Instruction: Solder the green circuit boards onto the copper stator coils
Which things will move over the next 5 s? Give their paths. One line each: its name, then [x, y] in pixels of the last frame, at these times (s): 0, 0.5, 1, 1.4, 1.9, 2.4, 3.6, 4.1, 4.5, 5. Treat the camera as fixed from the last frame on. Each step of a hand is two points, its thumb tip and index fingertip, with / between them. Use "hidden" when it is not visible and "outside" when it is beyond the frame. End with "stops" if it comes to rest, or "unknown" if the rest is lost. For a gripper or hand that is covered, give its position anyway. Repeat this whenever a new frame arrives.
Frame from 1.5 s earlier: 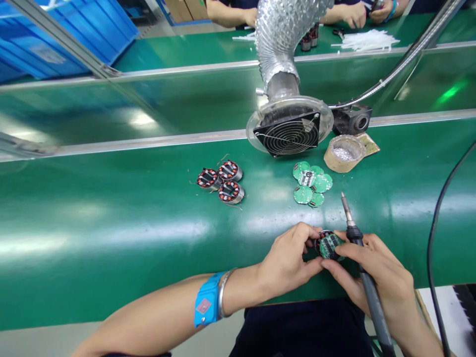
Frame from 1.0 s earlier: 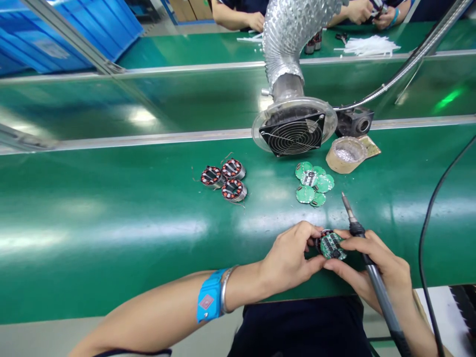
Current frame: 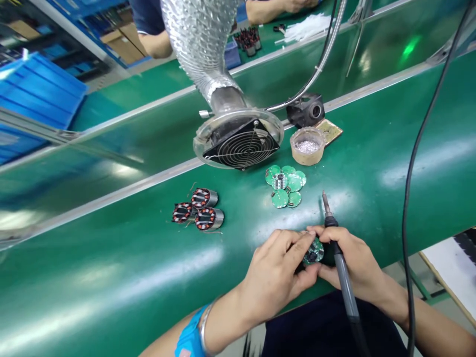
round green circuit board: [313, 251] [312, 251] [313, 251] [314, 248] [315, 246] [312, 245] [312, 246] [312, 247] [311, 247] [291, 261]
copper stator coil: [311, 257] [309, 257] [311, 257] [311, 251] [310, 243] [308, 244] [308, 243] [308, 244] [307, 244] [290, 257]
left hand: [318, 263]/[316, 235] [315, 258]/[310, 234] [320, 261]/[311, 234] [323, 263]/[316, 235] [298, 246]/[303, 241] [301, 230]/[297, 250] [297, 250]/[299, 251] [296, 256]/[300, 251] [290, 271]/[301, 250] [305, 293]/[290, 246]
right hand: [318, 258]/[318, 241] [320, 259]/[320, 247] [320, 261]/[317, 251] [318, 262]/[310, 258] [317, 259]/[321, 257] [316, 258]/[318, 256] [316, 257]/[315, 252] [316, 257]/[315, 253] [314, 260]/[317, 252] [315, 252]/[314, 249]

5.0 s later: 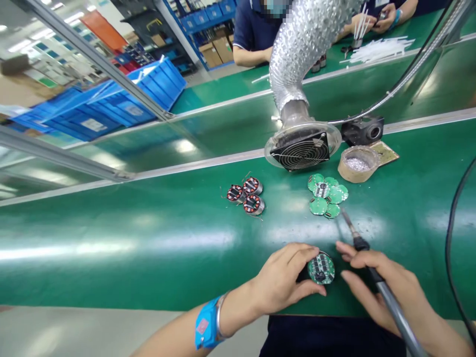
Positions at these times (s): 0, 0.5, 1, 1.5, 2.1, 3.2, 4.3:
soldering iron: [379, 281] [334, 227] [333, 231] [340, 240] [343, 220] [352, 242] [383, 256]
copper stator coil: [254, 205] [256, 204] [306, 221] [319, 231] [324, 234] [320, 233] [323, 237]
round green circuit board: [318, 206] [318, 206] [318, 206] [318, 206] [320, 204] [323, 232] [326, 232]
left hand: [330, 304]/[324, 254] [265, 226]/[260, 204] [288, 233]/[288, 230] [298, 223]/[291, 226] [298, 226]/[300, 227] [304, 231]/[308, 227] [315, 237]/[315, 241]
right hand: [348, 269]/[349, 265] [325, 210]/[318, 212] [316, 234]/[312, 219] [322, 239]/[319, 229] [331, 207]/[324, 207] [334, 242]/[325, 233] [362, 246]/[341, 227]

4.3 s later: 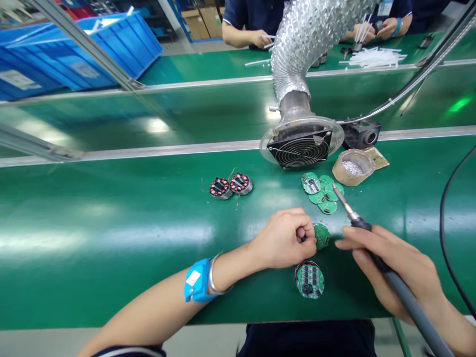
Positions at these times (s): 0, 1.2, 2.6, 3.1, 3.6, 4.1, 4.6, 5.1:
soldering iron: [384, 266] [396, 295] [344, 268] [401, 304] [391, 302] [394, 304] [352, 254] [352, 244]
left hand: [308, 241]/[309, 245] [308, 241]/[309, 245] [315, 247]/[312, 252] [313, 247]/[315, 252] [312, 245]/[313, 250] [311, 243]/[312, 250] [299, 242]/[312, 244] [324, 245]/[318, 247]
right hand: [359, 253]/[343, 235] [374, 278]/[357, 260] [329, 248]/[318, 244] [388, 296]/[368, 276] [379, 291]/[360, 281] [384, 295]/[366, 285] [331, 243]/[320, 237] [330, 241]/[319, 226]

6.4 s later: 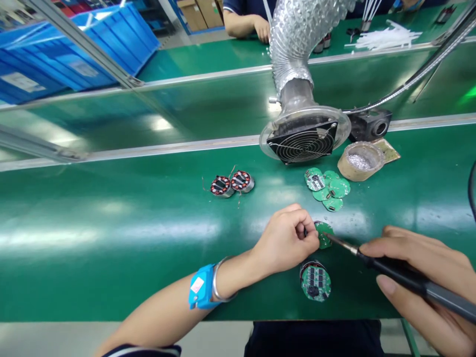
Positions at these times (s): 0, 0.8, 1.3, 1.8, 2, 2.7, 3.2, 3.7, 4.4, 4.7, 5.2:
soldering iron: [398, 273] [391, 282] [405, 198] [366, 240] [352, 247] [356, 239] [359, 235] [364, 228] [348, 246] [345, 249] [339, 254]
copper stator coil: [318, 237] [320, 236] [320, 236] [313, 236] [305, 235] [315, 233] [316, 235] [321, 237] [323, 243] [324, 243] [320, 242]
round green circuit board: [322, 235] [324, 234] [325, 233] [320, 238] [311, 234] [321, 230] [324, 234] [324, 234] [319, 241] stops
left hand: [309, 236]/[310, 239] [311, 235]/[310, 241] [311, 234]/[310, 239] [324, 255]/[313, 232] [315, 244]/[313, 234] [327, 248]/[317, 227] [326, 250]/[313, 230] [329, 256]/[325, 236] [319, 250]/[324, 227] [325, 256]/[329, 229] [332, 266]/[329, 219]
right hand: [386, 271]/[365, 257] [378, 273]/[358, 263] [385, 188]/[384, 171] [330, 235]/[324, 239] [317, 230]/[311, 233] [330, 239]/[322, 230] [327, 247]/[325, 231] [331, 262]/[333, 223] [322, 255]/[329, 235] [323, 253]/[327, 235] [325, 253]/[320, 230]

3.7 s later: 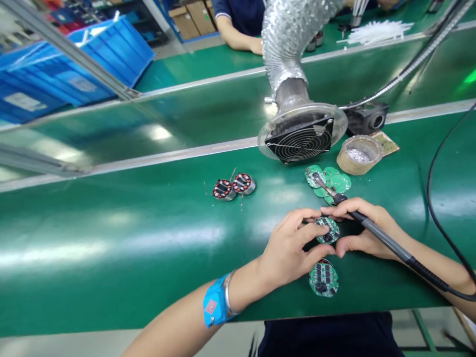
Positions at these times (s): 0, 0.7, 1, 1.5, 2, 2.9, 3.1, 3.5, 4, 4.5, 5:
soldering iron: [367, 222] [352, 240] [349, 244] [344, 249] [360, 246] [363, 254] [364, 244] [373, 233] [372, 235] [377, 231] [388, 221]
copper stator coil: [325, 233] [340, 234] [341, 233] [331, 232] [318, 234] [324, 234] [326, 238] [330, 238] [335, 230] [337, 237] [330, 235]
round green circuit board: [327, 230] [337, 232] [340, 231] [334, 229] [325, 238] [330, 241] [332, 242] [340, 235] [341, 229] [330, 228] [325, 218]
left hand: [334, 251]/[329, 232] [323, 246]/[328, 223] [330, 252]/[332, 225] [337, 261]/[332, 214] [316, 230]/[317, 226] [323, 228]/[313, 233] [314, 236]/[314, 241] [318, 233]/[322, 229] [328, 230]/[328, 228] [341, 268]/[333, 209] [307, 225]/[329, 216]
right hand: [336, 258]/[336, 218] [327, 251]/[333, 231] [328, 249]/[331, 231] [330, 249]/[323, 227] [331, 253]/[335, 233] [338, 252]/[334, 243] [336, 257]/[338, 235] [339, 252]/[346, 225] [335, 241]/[344, 217] [333, 246]/[347, 211] [356, 214]/[358, 200]

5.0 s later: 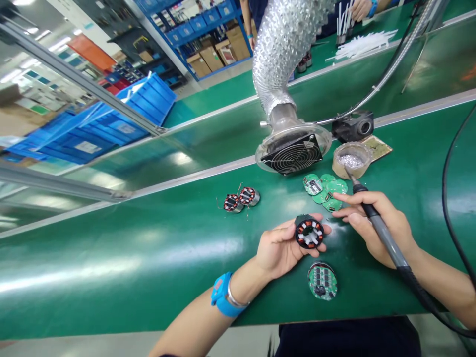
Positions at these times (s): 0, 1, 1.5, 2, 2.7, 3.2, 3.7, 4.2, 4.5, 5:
soldering iron: [376, 220] [396, 217] [382, 219] [369, 220] [348, 248] [354, 246] [354, 246] [369, 224] [369, 258] [357, 248]
round green circuit board: [322, 281] [305, 274] [244, 130] [224, 137] stops
copper stator coil: [320, 273] [308, 269] [245, 134] [227, 142] stops
copper stator coil: [309, 234] hidden hidden [218, 149] stops
round green circuit board: [304, 220] hidden hidden [215, 144] stops
copper stator coil: [249, 196] [249, 196] [249, 196] [252, 201] [324, 241] stops
copper stator coil: [233, 203] [233, 203] [233, 203] [242, 208] [267, 224] stops
round green circuit board: [332, 203] [332, 203] [332, 203] [332, 203] [332, 203] [332, 203] [332, 203] [337, 213] [332, 240] [330, 240]
left hand: [299, 229]/[323, 219] [317, 294]/[311, 253] [256, 141]/[247, 131] [257, 215]/[258, 192] [319, 237]/[318, 229] [318, 255]/[308, 233] [289, 234]/[286, 230] [315, 253]/[308, 241] [303, 244]/[307, 233] [322, 251]/[320, 245]
right hand: [347, 216]/[347, 203] [365, 211]/[366, 195] unknown

